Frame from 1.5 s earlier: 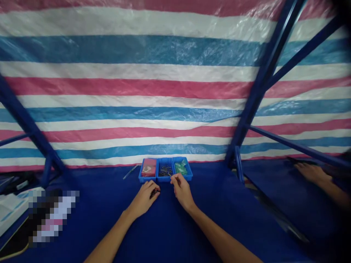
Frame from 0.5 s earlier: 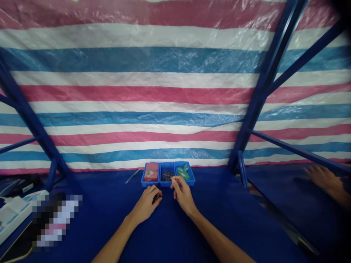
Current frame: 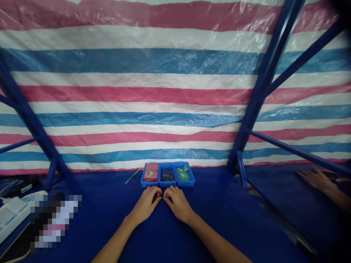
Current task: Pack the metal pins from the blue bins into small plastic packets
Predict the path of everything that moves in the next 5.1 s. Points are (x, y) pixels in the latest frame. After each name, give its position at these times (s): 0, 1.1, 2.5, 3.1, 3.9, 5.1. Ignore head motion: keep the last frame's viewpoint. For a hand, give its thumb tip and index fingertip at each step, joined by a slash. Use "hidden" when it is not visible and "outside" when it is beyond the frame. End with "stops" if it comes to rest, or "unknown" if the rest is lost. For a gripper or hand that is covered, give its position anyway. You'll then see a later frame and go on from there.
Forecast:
right hand: (165, 198)/(165, 200) (168, 194)/(166, 196) (173, 182)/(170, 186) (171, 189)/(168, 186) (174, 184)/(171, 183) (170, 187)/(170, 192)

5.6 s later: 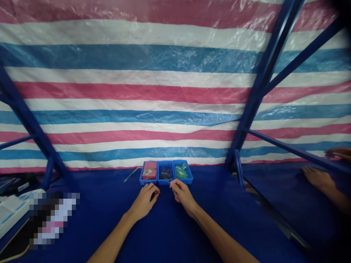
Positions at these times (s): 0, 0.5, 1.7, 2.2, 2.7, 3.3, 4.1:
left hand: (158, 193)/(160, 196) (158, 194)/(160, 195) (157, 199)/(158, 195) (158, 196)/(160, 195) (160, 194)/(160, 196) (159, 195)/(161, 196) (164, 207)/(163, 192)
right hand: (171, 181)/(172, 188) (172, 180)/(174, 190) (162, 197)/(159, 193) (162, 197)/(162, 197) (166, 192)/(166, 193) (170, 182)/(169, 188) (168, 186)/(167, 186)

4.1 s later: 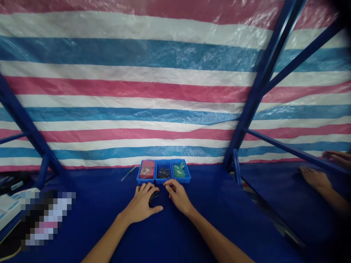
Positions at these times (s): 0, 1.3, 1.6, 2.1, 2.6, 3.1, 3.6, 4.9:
thin metal pin: hidden (169, 180) (169, 182) (163, 180) (162, 187) (161, 195) stops
left hand: (161, 205)/(160, 191) (158, 196)/(160, 194) stops
right hand: (166, 185)/(165, 185) (169, 180)/(170, 188) (169, 179)/(170, 186) (164, 184)/(162, 180) (161, 193)/(161, 196) (163, 187)/(164, 188) (168, 180)/(168, 184) (166, 183)/(164, 183)

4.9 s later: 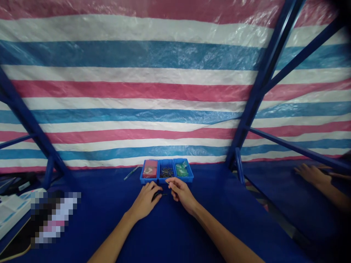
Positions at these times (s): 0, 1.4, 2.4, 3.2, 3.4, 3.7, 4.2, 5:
thin metal pin: hidden hidden hidden hidden hidden (170, 179) (168, 189) (167, 185)
right hand: (169, 183)/(167, 183) (173, 175)/(172, 178) (169, 181)/(172, 186) (168, 186)/(167, 180) (170, 181)/(168, 179) (171, 178)/(170, 180) (169, 181)/(171, 189) (170, 180)/(170, 184)

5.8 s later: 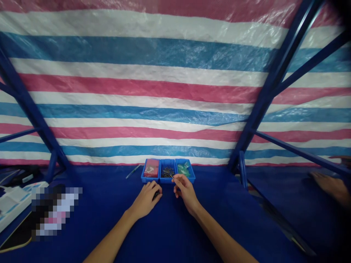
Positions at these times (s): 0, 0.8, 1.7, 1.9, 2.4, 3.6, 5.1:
right hand: (175, 178)/(175, 177) (166, 195)/(165, 195) (165, 196)/(164, 196) (165, 196)/(164, 196) (165, 195)/(166, 195) (167, 191)/(165, 193) (172, 180)/(172, 184)

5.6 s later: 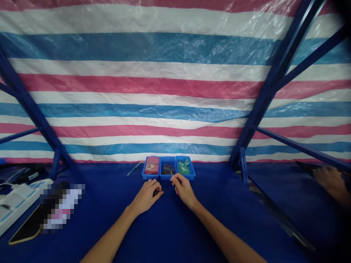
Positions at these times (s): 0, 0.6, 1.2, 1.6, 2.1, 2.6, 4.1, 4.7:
right hand: (172, 177)/(172, 182) (172, 179)/(176, 183) (173, 175)/(172, 181) (174, 174)/(174, 181) (173, 176)/(171, 174) (166, 189)/(161, 188) (166, 196)/(165, 194) (166, 192)/(167, 193)

